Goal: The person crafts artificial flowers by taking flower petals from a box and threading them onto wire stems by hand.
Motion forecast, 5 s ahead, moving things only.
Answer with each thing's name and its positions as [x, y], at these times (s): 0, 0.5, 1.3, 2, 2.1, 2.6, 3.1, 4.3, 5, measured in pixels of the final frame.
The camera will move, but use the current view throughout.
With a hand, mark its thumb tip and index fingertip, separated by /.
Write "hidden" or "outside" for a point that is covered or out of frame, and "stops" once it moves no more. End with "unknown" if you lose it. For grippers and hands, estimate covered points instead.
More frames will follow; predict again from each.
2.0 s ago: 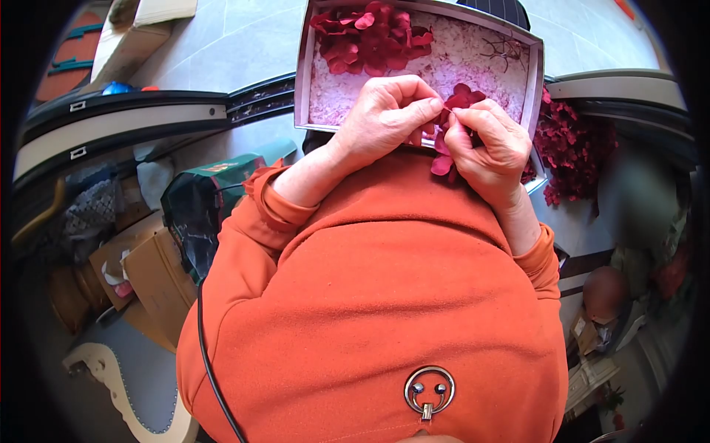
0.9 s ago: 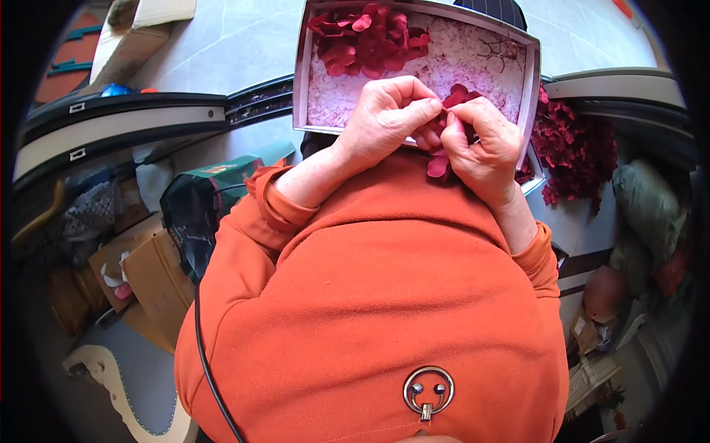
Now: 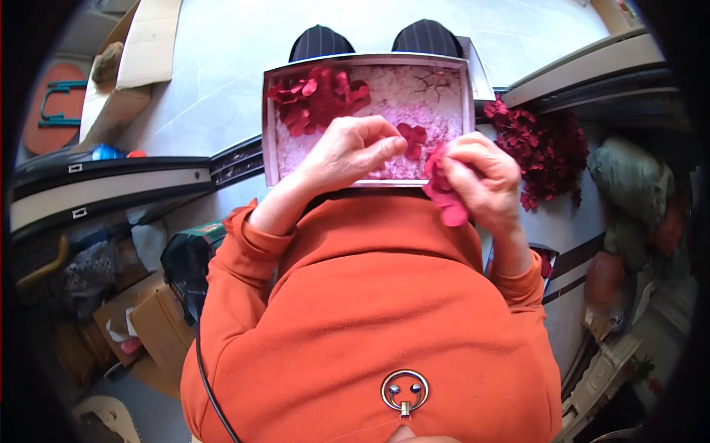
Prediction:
red artificial flower sprig: [444, 186] [524, 131] hidden hidden hidden hidden hidden hidden hidden
shallow cardboard box tray: [368, 117] [368, 117] [362, 130] [348, 122] stops
thin branched wire stem: hidden hidden [382, 91] [372, 81] [366, 91] [390, 112] [399, 122] [392, 102] [392, 106]
red fabric petal piece: hidden hidden hidden hidden hidden hidden [345, 75] [370, 102] [371, 102]
left hand: [402, 141]/[396, 144] [440, 79]/[434, 71] [357, 96]/[369, 93] [340, 87]/[353, 93] [346, 95]/[359, 98] [376, 139]/[382, 133] [346, 85]/[338, 76] [371, 102]/[372, 105] [374, 100]/[375, 103]
right hand: [448, 162]/[447, 159] [541, 114]/[551, 94] [437, 76]/[427, 66] [368, 101]/[367, 85] [367, 97]/[361, 86] [398, 104]/[393, 120] [391, 116]/[392, 119] [384, 105]/[390, 91] [382, 105]/[389, 95]

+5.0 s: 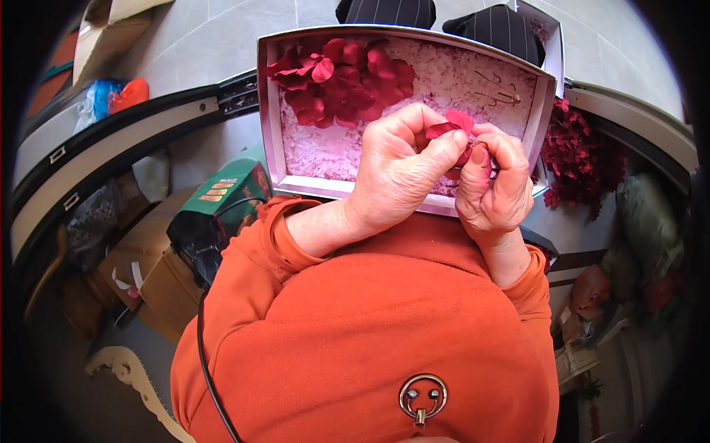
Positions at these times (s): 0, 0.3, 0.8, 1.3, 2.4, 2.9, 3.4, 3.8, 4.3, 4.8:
thin branched wire stem: [481, 153] [477, 151] [473, 153] [446, 171] [450, 162] stops
red fabric petal piece: [455, 133] [455, 130] [451, 161] [431, 183] [431, 181] [424, 177] [425, 182] [426, 185] [427, 189] [430, 193]
red fabric petal piece: hidden hidden hidden [389, 86] [429, 138] [422, 128] [427, 134] [430, 139] [437, 144] [426, 129]
left hand: [461, 137]/[460, 136] [460, 142]/[461, 139] [391, 92]/[385, 81] [381, 84]/[383, 75] [426, 148]/[426, 120] [423, 135]/[429, 125] [428, 142]/[427, 138] [427, 147]/[426, 139] [428, 146]/[428, 137] [428, 137]/[424, 131]
right hand: [468, 142]/[483, 135] [467, 143]/[477, 135] [473, 145]/[474, 143] [446, 172]/[446, 169] [444, 153]/[440, 151] [444, 157]/[447, 154] [445, 166]/[447, 167] [444, 166]/[447, 169] [442, 163]/[446, 161] [448, 164]/[449, 161]

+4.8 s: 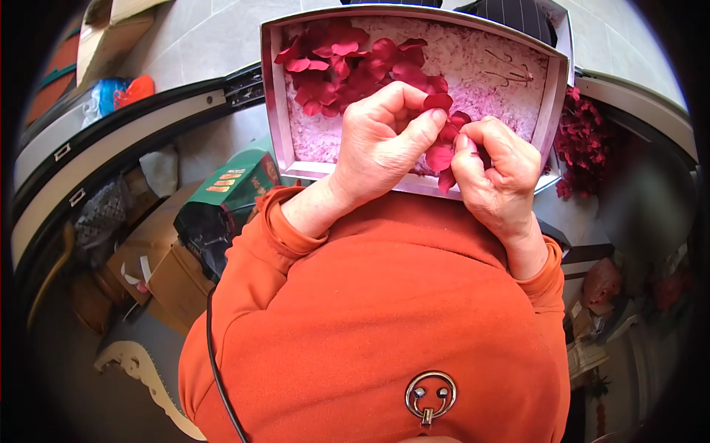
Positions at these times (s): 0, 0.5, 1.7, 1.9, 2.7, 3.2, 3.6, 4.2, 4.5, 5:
red fabric petal piece: [439, 109] [445, 116] [450, 122] [450, 123] [448, 116] [448, 116] [447, 113] stops

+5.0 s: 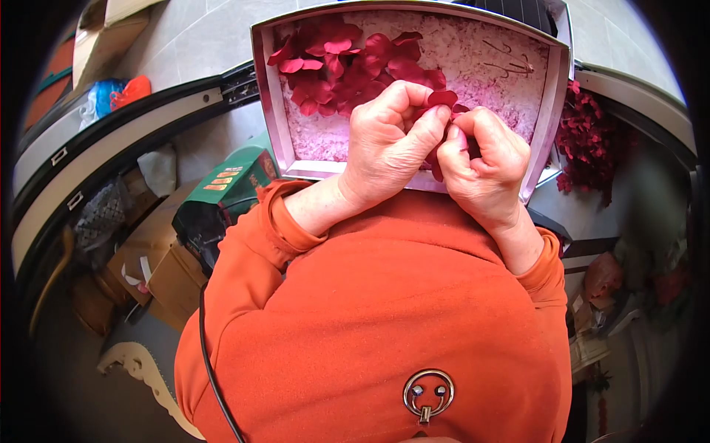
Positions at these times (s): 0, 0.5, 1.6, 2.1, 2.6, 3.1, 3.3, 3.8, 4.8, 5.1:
thin branched wire stem: [458, 136] [457, 136] [461, 151] [459, 156] [469, 138] [467, 138] [466, 138] [464, 136] [449, 144] [447, 143]
red fabric petal piece: [443, 103] [442, 103] [444, 149] [439, 153] hidden hidden hidden hidden hidden hidden
red fabric petal piece: hidden hidden [426, 87] [438, 78] [457, 112] [458, 113] [458, 114] [459, 111] [448, 93] [445, 88]
right hand: [452, 129]/[462, 134] [449, 129]/[461, 137] [464, 153]/[465, 148] [460, 154]/[460, 150] [471, 136]/[474, 134] [466, 136]/[472, 139] [465, 137]/[474, 142] [463, 132]/[471, 136] [473, 137]/[461, 112] [470, 140]/[457, 110]

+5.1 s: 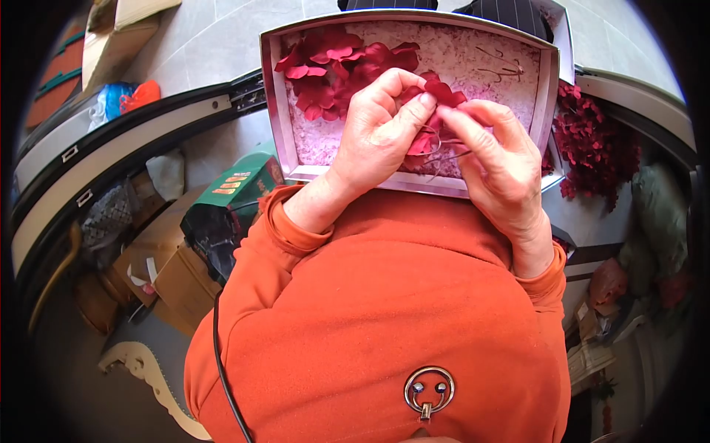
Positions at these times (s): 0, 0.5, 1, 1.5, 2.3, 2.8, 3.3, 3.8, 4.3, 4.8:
thin branched wire stem: [444, 146] [488, 145] [472, 132] [481, 132] [462, 149] [459, 150] [461, 146] [460, 150] [460, 142] [461, 157]
red fabric petal piece: [442, 94] [485, 185] [473, 183] [473, 176] hidden hidden hidden hidden hidden hidden
red fabric petal piece: hidden [419, 93] [443, 101] [443, 119] [442, 120] [447, 118] [447, 118] [451, 116] [453, 118] [439, 165]
left hand: [429, 91]/[430, 87] [445, 156]/[448, 147] [427, 106]/[434, 96] [441, 116]/[447, 115] [444, 119]/[445, 122] [446, 122]/[444, 122] [444, 122]/[444, 119] [450, 121]/[447, 121] [447, 125]/[447, 122] [381, 53]/[378, 40]
right hand: [467, 143]/[453, 114] [477, 159]/[474, 148] [459, 124]/[462, 118] [464, 128]/[466, 118] [465, 144]/[468, 126] [458, 141]/[465, 128] [462, 138]/[466, 125] [459, 143]/[466, 130] [460, 136]/[467, 125] [452, 145]/[453, 140]

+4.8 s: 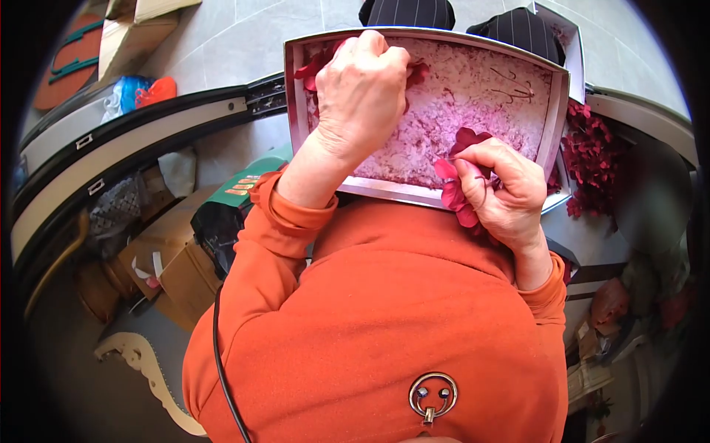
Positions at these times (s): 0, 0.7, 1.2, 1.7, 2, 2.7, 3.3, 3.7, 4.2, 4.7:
thin branched wire stem: [472, 174] [475, 164] [486, 156] [488, 156] [487, 166] [478, 171] [476, 169] [475, 167] [482, 165] [488, 155]
red fabric petal piece: [450, 181] [459, 182] [476, 199] [475, 198] hidden hidden hidden hidden hidden hidden
red fabric petal piece: [410, 71] [464, 126] [477, 130] [477, 131] [478, 133] [482, 132] [471, 133] [475, 132] [475, 135] [475, 128]
left hand: [401, 69]/[398, 56] [457, 135]/[451, 126] [457, 128]/[466, 121] [460, 136]/[470, 127] [459, 134]/[464, 129] [473, 140]/[476, 133] [464, 136]/[464, 134] [465, 140]/[467, 134] [463, 138]/[466, 130] [470, 133]/[478, 124]
right hand: [463, 162]/[465, 157] [469, 159]/[469, 145] [477, 145]/[484, 139] [479, 148]/[485, 140] [479, 153]/[489, 141] [472, 158]/[482, 149] [469, 159]/[479, 150] [470, 160]/[479, 148] [474, 156]/[485, 152] [479, 147]/[487, 146]

